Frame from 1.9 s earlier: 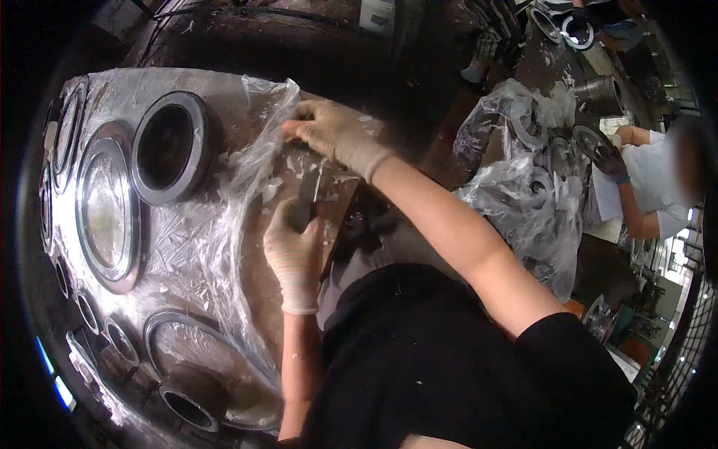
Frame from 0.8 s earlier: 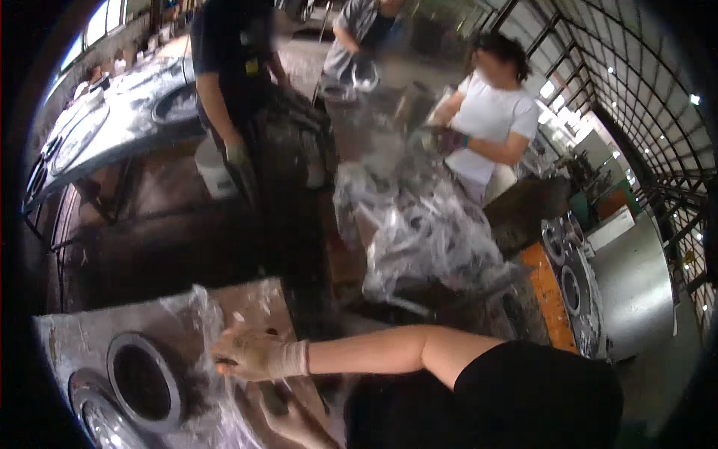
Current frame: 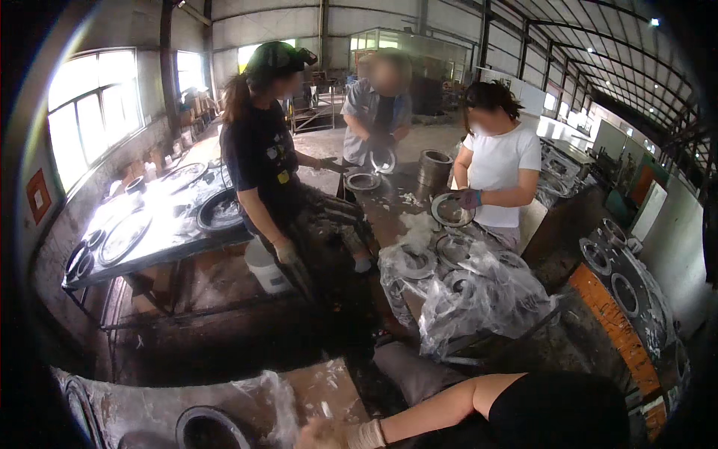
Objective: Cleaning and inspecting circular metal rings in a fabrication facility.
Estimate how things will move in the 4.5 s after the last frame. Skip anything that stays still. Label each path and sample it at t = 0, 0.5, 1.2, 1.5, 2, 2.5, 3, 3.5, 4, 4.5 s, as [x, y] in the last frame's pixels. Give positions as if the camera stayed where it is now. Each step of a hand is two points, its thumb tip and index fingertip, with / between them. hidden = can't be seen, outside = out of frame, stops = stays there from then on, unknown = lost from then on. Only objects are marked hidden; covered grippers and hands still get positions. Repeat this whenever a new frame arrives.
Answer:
dark metal ring with white film: [329, 439] [327, 443] [342, 442] [349, 441] outside outside [354, 436] [350, 412] [346, 385] [346, 394]
left hand: [346, 446]/[329, 440] [359, 448]/[339, 444] [386, 446]/[374, 447] outside outside outside outside outside [352, 424]/[337, 411] [345, 420]/[327, 409]
right hand: outside/[307, 446] [302, 429]/[303, 423] outside/[327, 442] [307, 405]/[308, 407] outside [312, 433]/[308, 429] outside [306, 437]/[299, 436] [341, 412]/[322, 405] [329, 386]/[325, 383]

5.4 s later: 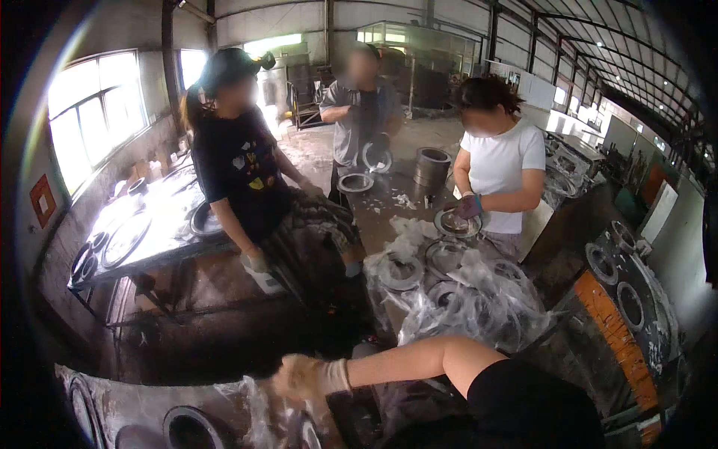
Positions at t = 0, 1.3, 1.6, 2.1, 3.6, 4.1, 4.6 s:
left hand: [305, 442]/[294, 431] [296, 432]/[280, 434] [298, 439]/[283, 435] [296, 443]/[283, 442] [276, 436]/[281, 441] [280, 424]/[278, 433] [271, 422]/[273, 431]
right hand: [293, 393]/[288, 387] [310, 405]/[305, 402] [295, 405]/[297, 402] [302, 414]/[293, 405] [292, 432]/[288, 407] [311, 434]/[312, 428] [285, 421]/[292, 411]

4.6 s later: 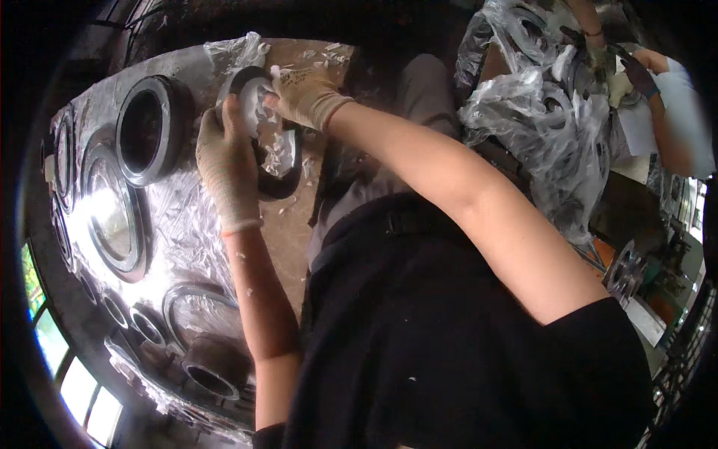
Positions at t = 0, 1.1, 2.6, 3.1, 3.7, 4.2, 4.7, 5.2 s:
dark metal ring with white film: [260, 132] [260, 132] [267, 131] [264, 135] [280, 122] [295, 133] [305, 135] [309, 146]
black-handled scraper knife: hidden hidden [320, 182] [360, 185] [620, 232] [263, 97] [277, 86] [296, 83]
long white film strip: [255, 107] [457, 166] [301, 52] stops
left hand: [232, 99]/[234, 114] [218, 101]/[227, 98] [256, 106]/[252, 103] [235, 118]/[234, 120] [278, 145]/[257, 119] [304, 152]/[289, 141] [317, 166]/[301, 153] [313, 183]/[298, 172]
right hand: [263, 103]/[283, 92] [445, 147]/[456, 131] [282, 168]/[291, 172] [355, 159]/[356, 144] [283, 210]/[282, 192] [243, 90]/[261, 83] [255, 77]/[272, 76] [270, 76]/[288, 78]

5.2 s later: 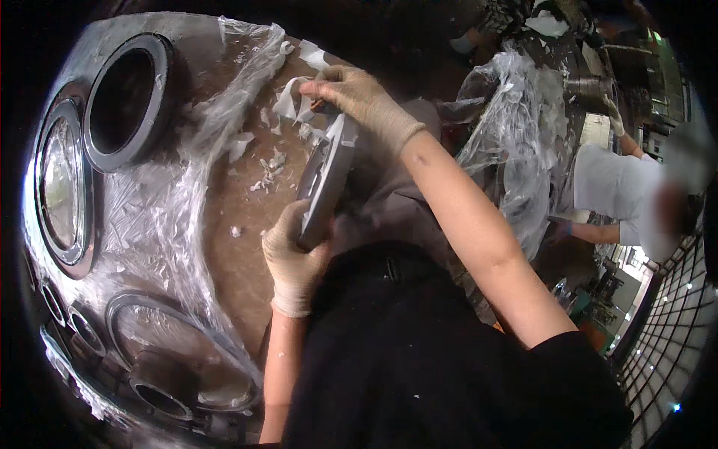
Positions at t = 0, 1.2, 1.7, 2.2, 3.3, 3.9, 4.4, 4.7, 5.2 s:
dark metal ring with white film: [325, 180] [282, 207] [303, 196] [293, 198] [268, 245] [280, 218] [281, 216] [283, 204] [252, 218]
black-handled scraper knife: [322, 107] hidden [317, 116] hidden hidden [293, 149] [295, 138] [315, 163] [253, 225]
left hand: [324, 219]/[310, 205] [289, 234]/[278, 226] [294, 241]/[281, 232] [297, 225]/[292, 219] [279, 267]/[266, 257] [281, 253]/[275, 252] [281, 249]/[274, 243] [279, 255]/[271, 249] [257, 275]/[243, 263]
right hand: [300, 89]/[312, 97] [266, 136]/[281, 124] [304, 89]/[303, 99] [273, 116]/[284, 106] [245, 171]/[255, 158] [275, 115]/[280, 127] [278, 116]/[278, 120] [232, 206]/[240, 187] [296, 214]/[289, 199]

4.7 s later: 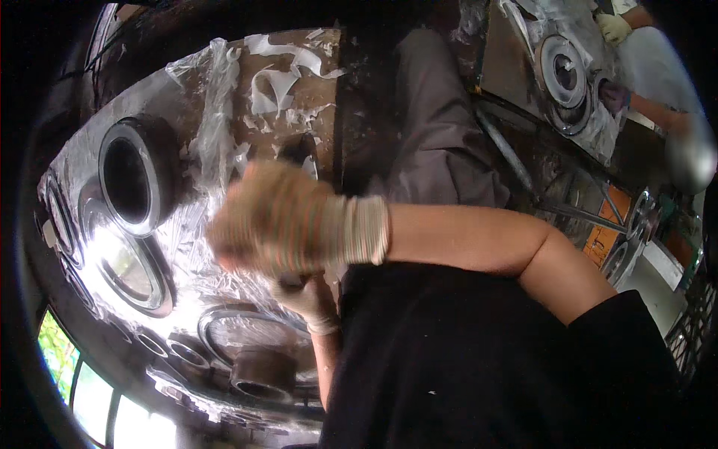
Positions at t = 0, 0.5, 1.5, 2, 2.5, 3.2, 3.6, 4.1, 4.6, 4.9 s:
dark metal ring with white film: [296, 196] [293, 208] [292, 136] [297, 100] [302, 146] [309, 200] [295, 194] [304, 173] [311, 170] [316, 179]
black-handled scraper knife: [294, 153] [255, 240] [292, 141] hidden hidden hidden [285, 187] [372, 201] [379, 190] [393, 194]
left hand: [308, 247]/[299, 243] [314, 259]/[297, 253] [316, 204]/[277, 189] [320, 193]/[308, 179] [335, 212]/[314, 199] [330, 251]/[317, 233] [320, 243]/[298, 226] [361, 206]/[314, 166] [365, 201]/[360, 188] [233, 208]/[247, 202]
right hand: [225, 235]/[231, 211] [300, 209]/[277, 203] [247, 258]/[250, 234] [242, 179]/[243, 155] [269, 232]/[262, 215] [273, 112]/[289, 109] [246, 250]/[246, 223] [318, 137]/[312, 142] [350, 159]/[339, 163] [366, 139]/[347, 150]

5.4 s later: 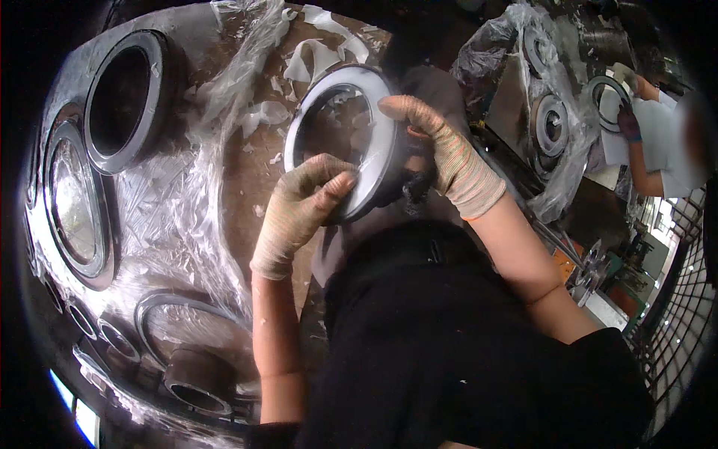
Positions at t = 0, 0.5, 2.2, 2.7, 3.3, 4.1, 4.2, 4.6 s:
dark metal ring with white film: [342, 144] [341, 142] [300, 99] [313, 102] [310, 114] stops
black-handled scraper knife: [415, 180] [412, 167] [305, 188] [297, 211] [296, 192] [301, 176] [285, 127] [284, 129]
left hand: [353, 176]/[348, 174] [218, 148]/[239, 145] [268, 86]/[252, 74] [297, 131]/[259, 103] [293, 149]/[246, 129] [293, 140]/[244, 118] [279, 140]/[247, 118] [279, 141]/[244, 114]
right hand: [402, 104]/[381, 102] [389, 87]/[372, 101] [279, 153]/[272, 140] [282, 162]/[276, 148] [285, 169]/[277, 151] [283, 151]/[279, 137] [285, 132]/[284, 117] [283, 144]/[273, 127]

